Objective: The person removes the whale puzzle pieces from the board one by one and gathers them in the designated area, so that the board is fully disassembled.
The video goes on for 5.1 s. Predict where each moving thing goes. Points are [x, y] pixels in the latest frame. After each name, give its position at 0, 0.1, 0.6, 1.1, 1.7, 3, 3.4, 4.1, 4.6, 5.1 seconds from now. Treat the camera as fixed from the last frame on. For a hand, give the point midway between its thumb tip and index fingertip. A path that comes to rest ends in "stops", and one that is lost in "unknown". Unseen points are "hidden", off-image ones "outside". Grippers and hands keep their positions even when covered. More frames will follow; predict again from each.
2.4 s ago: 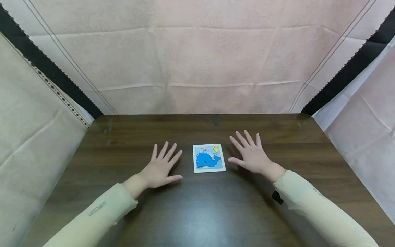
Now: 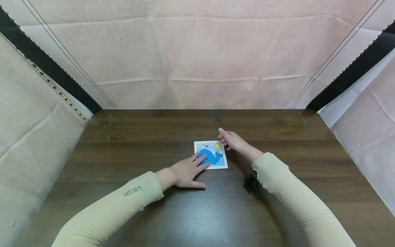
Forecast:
puzzle piece with yellow sun: [217, 146] [217, 146] [217, 146] [217, 146] [217, 146] [216, 146] [216, 146] [229, 143] [248, 138] [259, 141]
right hand: [217, 134] [217, 134] [217, 133] [218, 132] [217, 133] [216, 141] [215, 143] [228, 139] [247, 135] [257, 138]

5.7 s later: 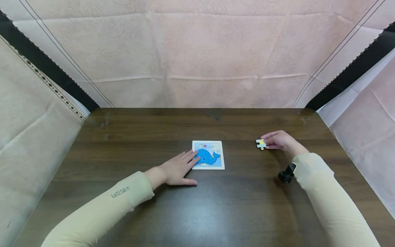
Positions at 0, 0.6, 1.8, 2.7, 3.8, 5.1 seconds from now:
pale blue puzzle piece with pink spot: [207, 145] [207, 145] [207, 145] [207, 145] [215, 141] [244, 140]
right hand: [259, 141] [260, 135] [212, 137] [208, 142] [218, 138] [247, 138]

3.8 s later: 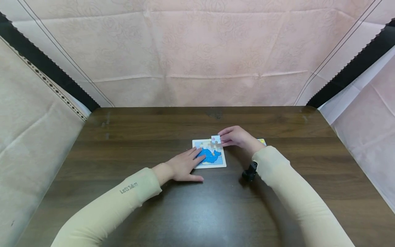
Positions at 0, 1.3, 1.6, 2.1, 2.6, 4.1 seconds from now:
pale blue puzzle piece with pink spot: [215, 139] [245, 139] [246, 140] stops
right hand: [218, 137] [248, 137] [248, 138] [249, 138] [242, 135] [201, 138]

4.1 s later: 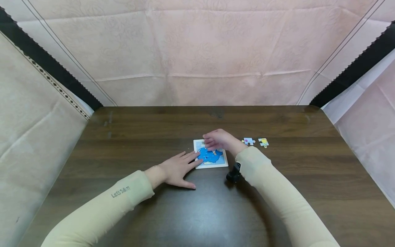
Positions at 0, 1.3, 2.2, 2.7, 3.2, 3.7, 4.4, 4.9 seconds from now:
pale blue corner puzzle piece: [199, 145] [200, 144] [203, 142] [215, 137] [227, 135] [232, 138] stops
right hand: [202, 138] [201, 141] [204, 138] [217, 133] [228, 132] [233, 135] [233, 134] [225, 136]

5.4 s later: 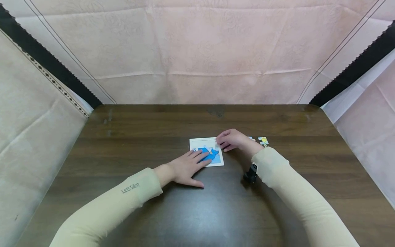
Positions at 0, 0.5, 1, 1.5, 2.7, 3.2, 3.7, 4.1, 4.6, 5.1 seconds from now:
whale tail puzzle piece: [215, 152] [215, 152] [215, 151] [215, 150] [234, 141] [252, 142] [264, 148] [266, 152] stops
right hand: [215, 141] [212, 143] [211, 144] [212, 146] [234, 138] [250, 140] [262, 146] [265, 150] [265, 145] [244, 137]

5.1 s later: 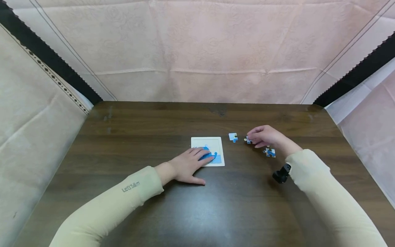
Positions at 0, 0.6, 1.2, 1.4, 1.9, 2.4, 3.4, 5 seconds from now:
blue whale body puzzle piece: [207, 150] [207, 150] [207, 150] [207, 150] [207, 151] [207, 151] [207, 148] [250, 148]
right hand: [247, 136] [219, 136] [208, 142] [206, 142] [205, 144] [204, 145] [206, 142] [250, 142]

